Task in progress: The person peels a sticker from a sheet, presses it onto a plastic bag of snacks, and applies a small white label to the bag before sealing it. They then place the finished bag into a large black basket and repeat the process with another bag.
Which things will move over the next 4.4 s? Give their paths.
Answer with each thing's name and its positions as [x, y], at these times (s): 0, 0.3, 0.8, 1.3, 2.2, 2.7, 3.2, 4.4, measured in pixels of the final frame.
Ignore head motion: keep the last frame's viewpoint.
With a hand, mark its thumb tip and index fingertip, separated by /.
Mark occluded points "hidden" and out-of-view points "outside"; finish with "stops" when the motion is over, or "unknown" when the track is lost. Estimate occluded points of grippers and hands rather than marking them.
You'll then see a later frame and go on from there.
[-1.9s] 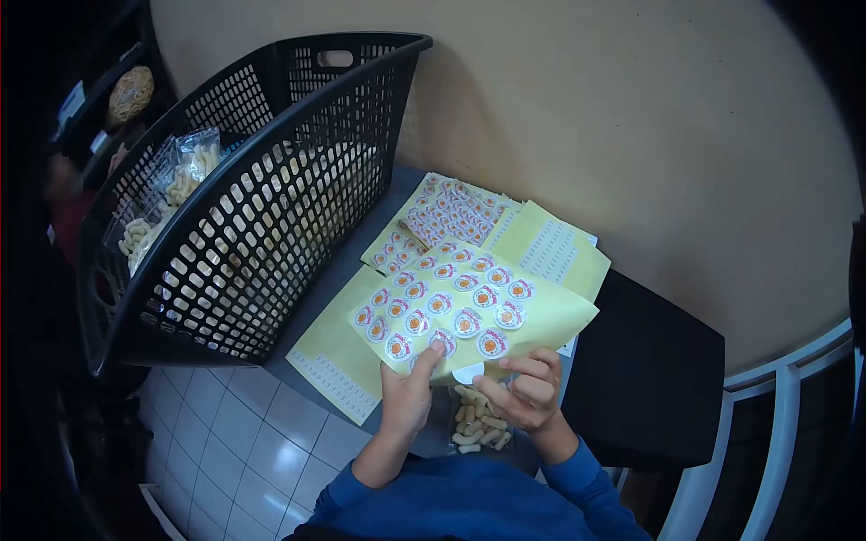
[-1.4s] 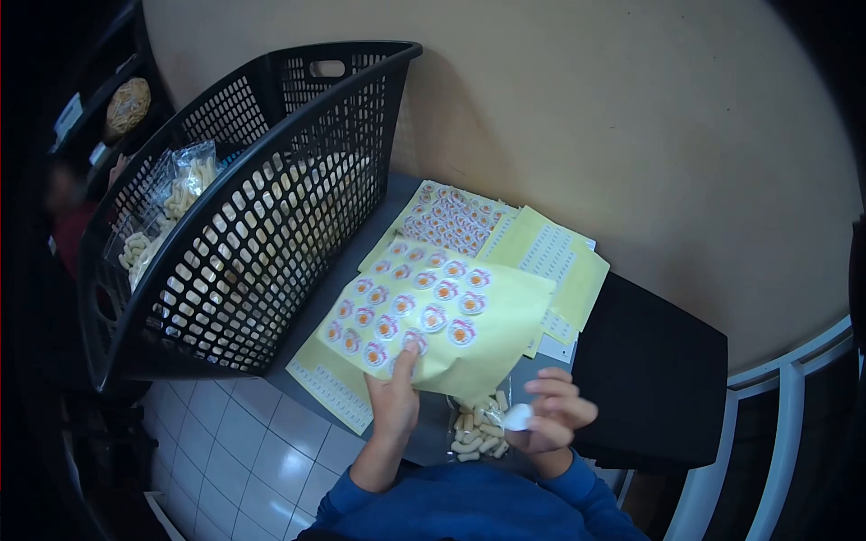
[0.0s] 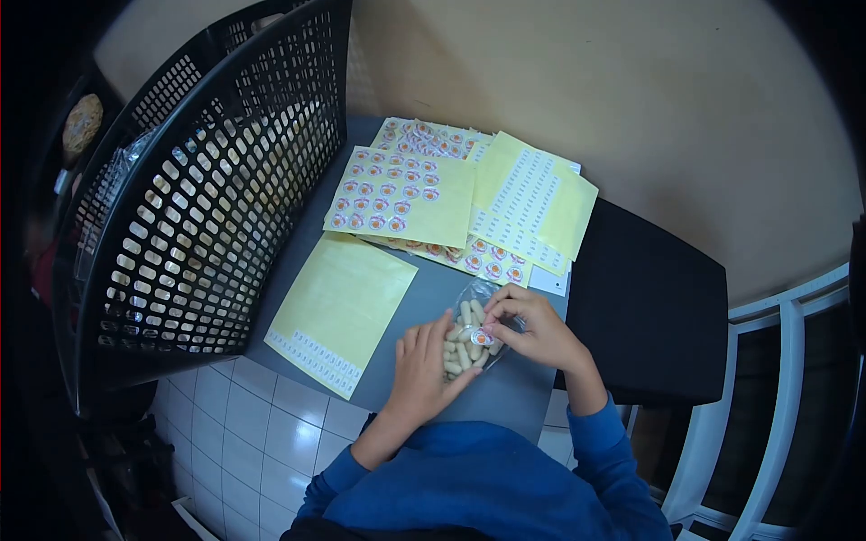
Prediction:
round logo sticker: [482, 337] [470, 332] [462, 338] [462, 338] [460, 336] [468, 345] [465, 346] hidden
left hand: [476, 371]/[447, 316] [467, 370]/[444, 320] [468, 371]/[448, 328] [469, 369]/[450, 329] [467, 380]/[459, 341] [460, 390]/[468, 353] [457, 390]/[461, 351] [390, 393]/[351, 368]
right hand: [491, 324]/[493, 324] [480, 330]/[481, 325] [474, 336]/[478, 332] [475, 336]/[479, 333] [475, 335]/[480, 332] [479, 333]/[495, 300] [478, 332]/[498, 296] [337, 340]/[328, 296]

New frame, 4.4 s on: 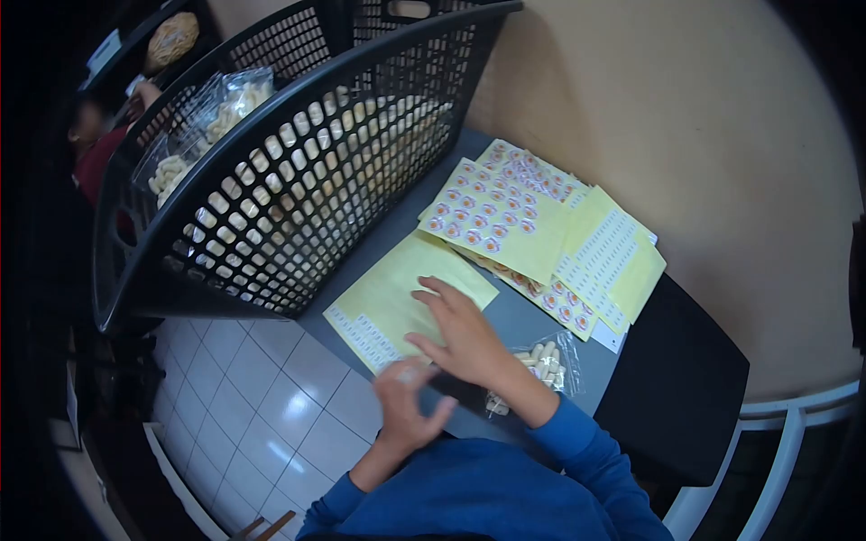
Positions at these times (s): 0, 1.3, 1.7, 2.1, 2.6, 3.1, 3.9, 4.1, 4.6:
round logo sticker: hidden [531, 377] [531, 377] [531, 377] [531, 377] [572, 398] [559, 397] [570, 384] [557, 385]
clear bag of snacks: [537, 371] [537, 371] [537, 371] [537, 371] [537, 371] [575, 388] [564, 382] [572, 370] [566, 367]
yellow sheet with a few small white labels: [399, 300] [421, 300] [432, 284] [462, 258] [481, 270] [471, 300] [570, 318] stops
small white label: hidden hidden hidden hidden [635, 330] [674, 355] [644, 323] [650, 302] hidden
left hand: [448, 401]/[420, 369] [389, 368]/[386, 349] [420, 361]/[420, 346] [456, 355]/[463, 332] [401, 267]/[401, 254] [427, 272]/[413, 247] [552, 285]/[549, 244] [559, 376]/[570, 336] [550, 365]/[557, 349]
right hand: [416, 338]/[421, 295] [408, 359]/[407, 340] [433, 359]/[438, 350] [470, 351]/[479, 348] [581, 370]/[634, 343] [624, 389]/[670, 365] [603, 358]/[636, 332] [611, 336]/[643, 312] [567, 358]/[568, 354]

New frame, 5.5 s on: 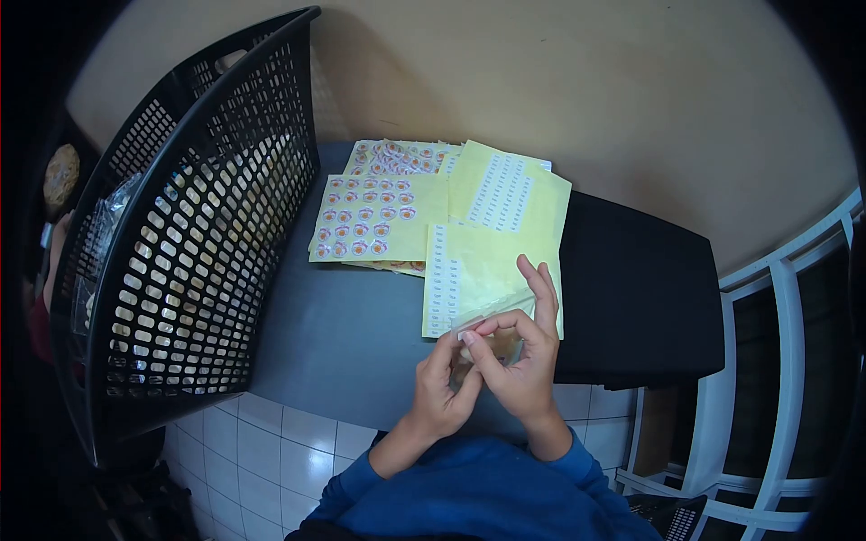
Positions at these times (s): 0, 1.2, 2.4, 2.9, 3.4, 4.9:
clear bag of snacks: [490, 344] [663, 363] [625, 540] hidden hidden hidden
yellow sheet with a few small white labels: [490, 277] [490, 277] [490, 277] [490, 277] [488, 284] [553, 280]
left hand: [472, 358]/[477, 324] [617, 364]/[608, 322] [587, 420]/[586, 393] [593, 372]/[601, 346] [136, 424]/[92, 434] [340, 213]/[313, 216]
right hand: [473, 337]/[484, 334] [623, 388]/[651, 348] outside [711, 414]/[719, 412] [528, 274]/[550, 247] [600, 278]/[606, 267]

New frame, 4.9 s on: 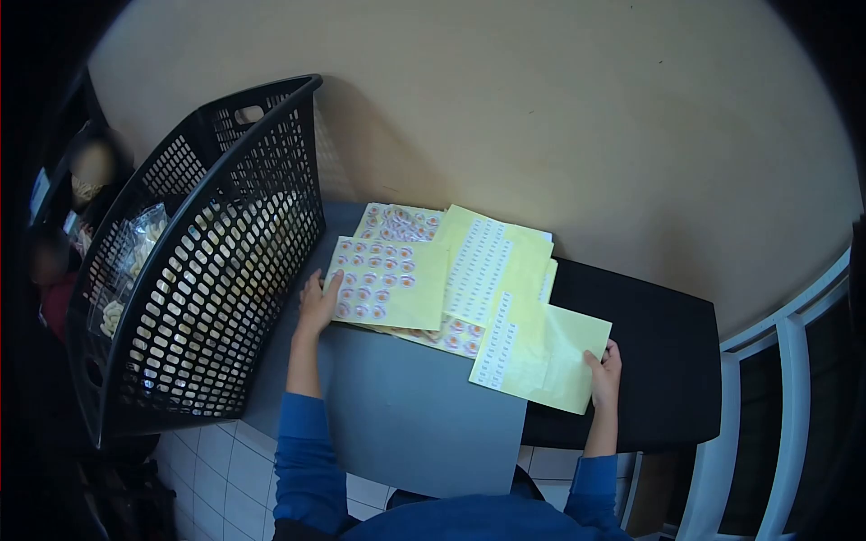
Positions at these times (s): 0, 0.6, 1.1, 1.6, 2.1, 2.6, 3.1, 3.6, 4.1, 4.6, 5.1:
yellow sheet of round logo stickers: [388, 283] [430, 288] stops
yellow sheet with a few small white labels: [541, 352] [585, 325] [435, 399] stops
stack of sticker sheets: [460, 270] [509, 282] stops
clear bag of snacks: hidden hidden hidden hidden hidden [144, 289] [99, 172] [629, 340] [615, 372] [621, 374] [655, 390]
clear bag of snacks: hidden hidden hidden hidden hidden hidden [128, 159] [675, 387] [683, 405] [704, 359] [704, 359]
left hand: [339, 275]/[317, 272] [337, 328]/[329, 312] [300, 416]/[291, 392] [297, 417]/[288, 399] unknown
right hand: [588, 352]/[596, 341] [635, 329]/[639, 316] [458, 352]/[483, 308] [129, 325]/[130, 299] [177, 327]/[156, 278] [158, 282]/[147, 282] [137, 151]/[100, 156] [652, 382]/[638, 354] [626, 396]/[636, 350] [647, 356]/[647, 345] [670, 377]/[670, 372]

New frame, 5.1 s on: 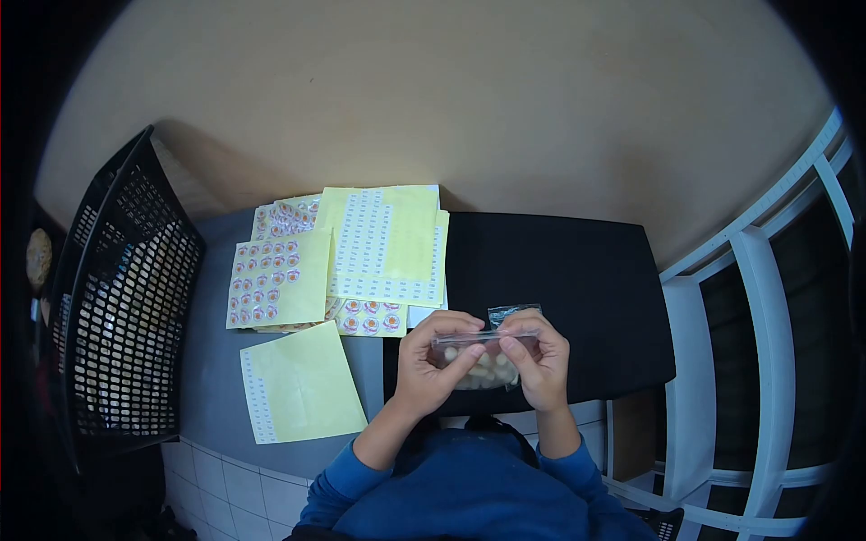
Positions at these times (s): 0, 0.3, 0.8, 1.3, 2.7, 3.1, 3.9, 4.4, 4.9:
clear bag of snacks: [480, 361] [481, 355] [484, 350] [489, 335] [489, 346] [489, 340] [498, 376] [336, 438] [338, 442]
clear bag of snacks: [514, 316] [514, 316] [514, 316] [514, 316] [514, 316] [514, 316] [514, 316] [521, 341] [355, 398]
left hand: [478, 346]/[473, 330] [480, 346]/[467, 309] [484, 339]/[462, 299] [495, 323]/[446, 255] [467, 342]/[415, 281] [459, 342]/[397, 279] [485, 377]/[465, 349] [304, 371]/[293, 347] [316, 381]/[332, 373]
right hand: [503, 341]/[502, 334] [499, 343]/[501, 336] [500, 337]/[504, 331] [512, 325]/[512, 318] [506, 338]/[511, 335] [508, 335]/[516, 324] [507, 373]/[512, 372] [520, 348]/[560, 306] [408, 386]/[404, 335]

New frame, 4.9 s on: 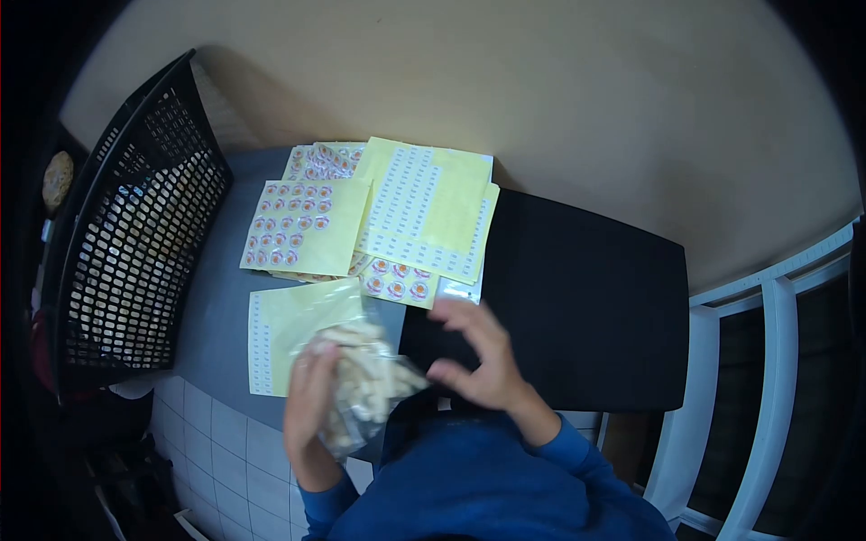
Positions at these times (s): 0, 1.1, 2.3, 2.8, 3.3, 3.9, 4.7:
yellow sheet of round logo stickers: [306, 226] [534, 302] [588, 273] stops
yellow sheet with a few small white labels: [295, 329] [295, 329] [472, 300] [547, 313] [563, 328] [506, 255] [500, 271]
stack of sticker sheets: [391, 218] [599, 304] [622, 287] stops
clear bag of snacks: [340, 413] [298, 394] [287, 351] [404, 387] [466, 362] [480, 348] [436, 330]
clear bag of snacks: [369, 371] [329, 338] [329, 300] stops
left hand: [329, 343]/[348, 336] [294, 324]/[301, 333] [303, 278]/[306, 285] [462, 322]/[461, 275] [523, 320]/[530, 307] [505, 290]/[511, 273] [466, 277]/[477, 260]
right hand: [429, 366]/[437, 311] [650, 355]/[652, 339] [532, 293]/[517, 260] [584, 285]/[565, 266] [614, 284]/[600, 254] [525, 276]/[530, 255] [559, 274]/[552, 256]

